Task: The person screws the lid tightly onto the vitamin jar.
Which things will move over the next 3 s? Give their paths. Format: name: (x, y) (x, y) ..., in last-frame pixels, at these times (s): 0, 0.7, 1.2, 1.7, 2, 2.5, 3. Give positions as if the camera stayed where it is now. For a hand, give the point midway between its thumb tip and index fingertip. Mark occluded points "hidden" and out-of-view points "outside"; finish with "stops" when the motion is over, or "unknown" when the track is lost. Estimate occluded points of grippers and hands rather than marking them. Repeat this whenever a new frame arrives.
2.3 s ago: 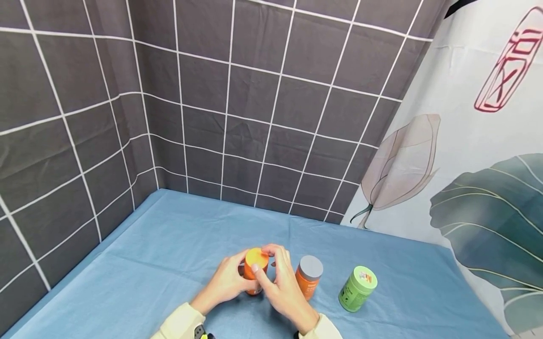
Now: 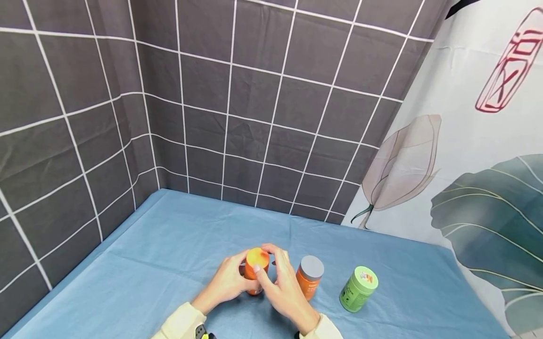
right hand: (260, 259) (261, 265) (261, 258) (260, 266) (259, 262) (260, 267) (261, 270)

